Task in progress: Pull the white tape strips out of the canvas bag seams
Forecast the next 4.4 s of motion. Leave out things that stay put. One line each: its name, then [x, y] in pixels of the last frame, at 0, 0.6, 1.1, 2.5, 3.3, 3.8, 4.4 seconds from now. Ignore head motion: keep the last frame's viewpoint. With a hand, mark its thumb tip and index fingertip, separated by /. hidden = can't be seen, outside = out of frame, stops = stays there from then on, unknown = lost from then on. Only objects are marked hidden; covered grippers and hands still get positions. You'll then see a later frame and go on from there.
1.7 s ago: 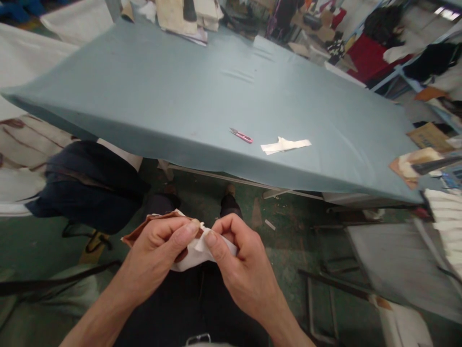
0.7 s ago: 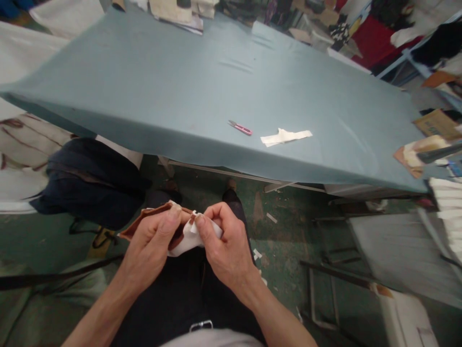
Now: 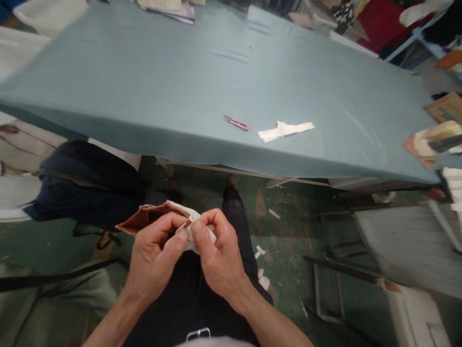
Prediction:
white canvas bag with brown lining: [173, 227] [171, 233] [170, 240] [173, 242] [179, 245] [183, 244] [197, 298]
left hand: [188, 227]/[192, 238] [177, 232]/[182, 243] [174, 234]/[176, 252] [175, 235]/[175, 253] [177, 222]/[183, 249] [186, 235]/[190, 244] [183, 254]/[182, 263]
right hand: [192, 222]/[198, 232] [182, 224]/[193, 239] [180, 235]/[188, 247] unknown

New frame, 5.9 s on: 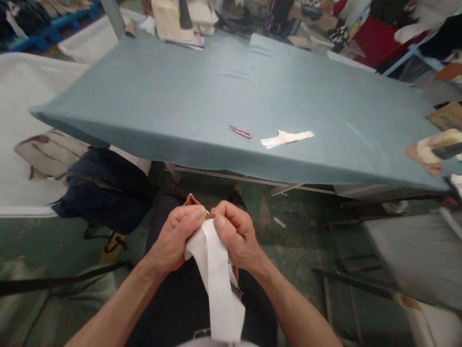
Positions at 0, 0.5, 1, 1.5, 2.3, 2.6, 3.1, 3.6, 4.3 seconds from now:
white canvas bag with brown lining: [211, 265] [208, 274] [204, 280] [204, 273] [200, 273] [199, 269] [205, 266] [213, 259] [213, 266]
left hand: [211, 213]/[193, 232] [204, 242]/[185, 246] [193, 238]/[185, 252] [187, 238]/[199, 243] [177, 245]/[190, 246] [186, 242]/[173, 267] [191, 249]/[193, 259] [216, 249]/[188, 268] [199, 233]/[181, 261]
right hand: [210, 218]/[216, 232] [201, 225]/[209, 237] [199, 241]/[207, 245] [203, 243]/[211, 244] [205, 250]/[211, 253] [217, 246]/[214, 257] [208, 250]/[212, 259] [219, 259]/[224, 263] [211, 249]/[215, 256]

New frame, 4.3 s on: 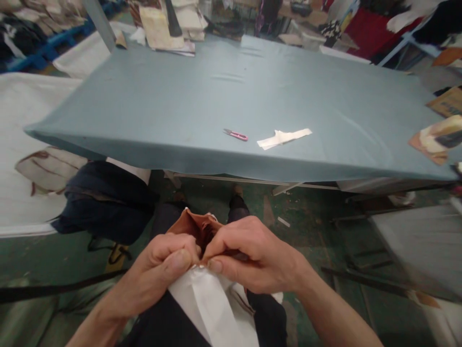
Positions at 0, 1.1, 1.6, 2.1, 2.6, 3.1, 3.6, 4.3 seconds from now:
white canvas bag with brown lining: [209, 284] [215, 292] [210, 286] [225, 254] [215, 272] [204, 270] [198, 283] [200, 287]
left hand: [191, 251]/[177, 278] [220, 257]/[184, 289] [172, 293]/[159, 294] [189, 218]/[202, 216] [223, 227]/[214, 238] [208, 224]/[190, 239] [196, 244]/[190, 262] [184, 233]/[178, 252]
right hand: [206, 266]/[212, 273] [201, 276]/[224, 257] [241, 208]/[224, 226] [240, 231]/[253, 229] [218, 231]/[236, 228] [203, 254]/[228, 230] [185, 264]/[219, 242] [205, 234]/[209, 236]

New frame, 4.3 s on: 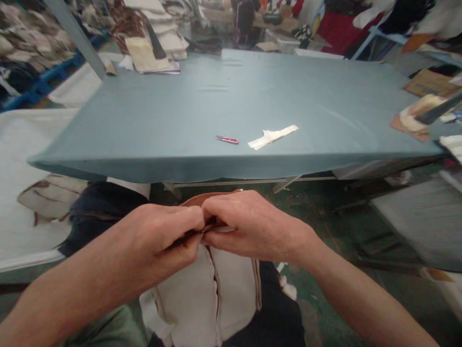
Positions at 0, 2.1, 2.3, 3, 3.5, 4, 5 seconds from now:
white canvas bag with brown lining: [206, 280] [207, 276] [203, 278] [214, 284] [217, 292] [222, 274] [227, 262]
right hand: [205, 233]/[210, 234] [214, 239]/[221, 248] [209, 243]/[220, 248] [210, 251]/[224, 250] [221, 255]/[225, 257] [214, 239]/[223, 251] [233, 220]/[245, 232]

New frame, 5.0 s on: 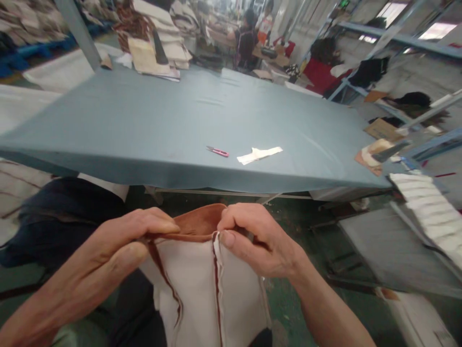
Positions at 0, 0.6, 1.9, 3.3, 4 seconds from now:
white canvas bag with brown lining: [206, 280] [207, 274] [193, 292] [194, 290] [191, 300]
left hand: [156, 239]/[174, 241] [192, 238]/[189, 253] [181, 250]/[172, 262] [170, 246]/[175, 260] [169, 260]/[158, 274]
right hand: [217, 236]/[227, 248] [197, 232]/[206, 236] [186, 250]/[192, 254] [192, 250]/[194, 255] [180, 259]/[182, 271]

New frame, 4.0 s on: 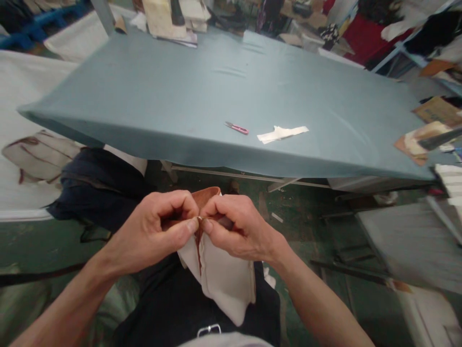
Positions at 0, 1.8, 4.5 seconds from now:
white canvas bag with brown lining: [218, 258] [220, 253] [226, 247]
left hand: [196, 222]/[185, 233] [190, 215]/[176, 222] [206, 202]/[196, 227]
right hand: [206, 223]/[208, 233] [207, 209]/[205, 215] [227, 217]/[230, 221]

